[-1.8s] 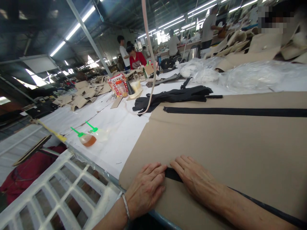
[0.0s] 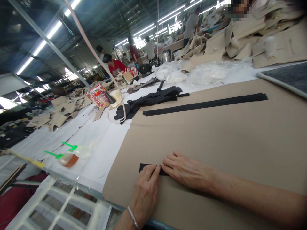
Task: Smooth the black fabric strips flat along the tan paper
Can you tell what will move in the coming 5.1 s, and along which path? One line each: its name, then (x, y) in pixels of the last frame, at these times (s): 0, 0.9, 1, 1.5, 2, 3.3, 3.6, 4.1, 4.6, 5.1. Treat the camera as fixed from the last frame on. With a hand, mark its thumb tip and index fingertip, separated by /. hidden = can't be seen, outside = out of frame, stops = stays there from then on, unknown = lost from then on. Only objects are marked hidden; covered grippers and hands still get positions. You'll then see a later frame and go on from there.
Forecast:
black fabric strip: (163, 171) (182, 173) (187, 174) (200, 175) (194, 172) (217, 180) (225, 182) (244, 188) (258, 193) (254, 190)
left hand: (156, 178)/(164, 165) (153, 176)/(169, 165) (153, 176)/(170, 165) (159, 173)/(171, 168) (181, 175)/(191, 164) (176, 177)/(199, 166) (178, 179)/(208, 169) (179, 177)/(213, 169) (247, 199)/(264, 188) (241, 200)/(273, 189)
right hand: (169, 170)/(169, 172) (195, 172)/(195, 178) (200, 173)/(200, 179) (216, 176)/(217, 183) (203, 172)/(201, 175) (235, 184)/(232, 187) (246, 188)/(242, 191) (277, 198)/(271, 202) (282, 199)/(280, 203) outside/(306, 213)

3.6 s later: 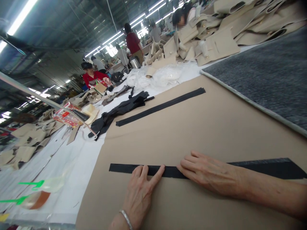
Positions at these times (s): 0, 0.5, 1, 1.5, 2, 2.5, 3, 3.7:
black fabric strip: (177, 172) (191, 174) (202, 175) (203, 173) (209, 175) (203, 176) (205, 178) (205, 179)
left hand: (144, 181)/(164, 165) (144, 180)/(167, 164) (188, 182)/(199, 168) (187, 183)/(203, 167) (186, 184)/(212, 169) (221, 180)/(234, 172) (219, 183)/(243, 170) (225, 185)/(257, 175)
right hand: (188, 172)/(187, 176) (205, 173)/(203, 178) (208, 173)/(208, 177) (222, 177)/(222, 178) (247, 178)/(240, 178) (250, 176)/(249, 179) (280, 183)/(265, 181) outside

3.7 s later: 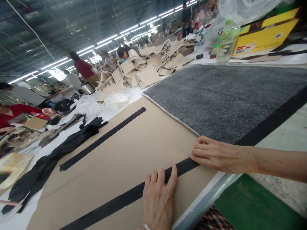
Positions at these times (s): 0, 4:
black fabric strip: (134, 194) (125, 124)
right hand: (200, 159)/(193, 161) (240, 148)/(229, 146)

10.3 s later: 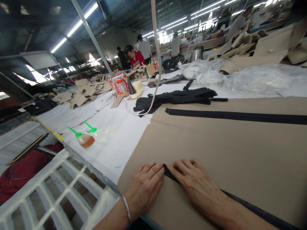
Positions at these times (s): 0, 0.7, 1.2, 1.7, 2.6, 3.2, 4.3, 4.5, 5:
black fabric strip: (230, 196) (231, 196) (171, 176) (185, 184) (187, 181) (209, 193) outside (234, 205) (249, 213)
left hand: (161, 179)/(167, 170) (160, 179)/(166, 170) (159, 177)/(166, 171) (160, 174)/(171, 173) (165, 177)/(180, 172) (167, 175)/(183, 174) (206, 196)/(222, 189) (204, 198)/(222, 191) (203, 202)/(231, 195)
right hand: (181, 176)/(169, 170) (183, 178)/(167, 168) (183, 176)/(167, 166) (185, 176)/(183, 179) (198, 184)/(190, 184) (225, 198)/(217, 199) (232, 200)/(230, 202) (244, 206)/(244, 211) (274, 222)/(264, 222)

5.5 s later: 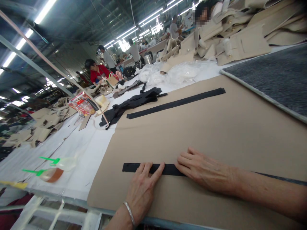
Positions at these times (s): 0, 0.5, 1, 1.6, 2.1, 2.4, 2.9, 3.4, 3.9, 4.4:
black fabric strip: (175, 170) (180, 171) (176, 170) (174, 171) (167, 167) (172, 169) (180, 172) (193, 176) (203, 181) (199, 179)
left hand: (148, 178)/(165, 162) (160, 176)/(174, 163) (147, 174)/(157, 162) (147, 164)/(153, 154) (149, 166)/(158, 157) (148, 168)/(160, 158) (151, 170)/(169, 161) (151, 171)/(171, 162) (183, 186)/(199, 173) (186, 185)/(209, 178)
right hand: (184, 169)/(184, 173) (189, 171)/(190, 175) (187, 172)/(188, 176) (174, 164)/(173, 168) (174, 168)/(172, 170) (182, 169)/(177, 172) (193, 175)/(187, 177) (214, 182)/(207, 185) (223, 186)/(216, 186) (252, 200)/(240, 198)

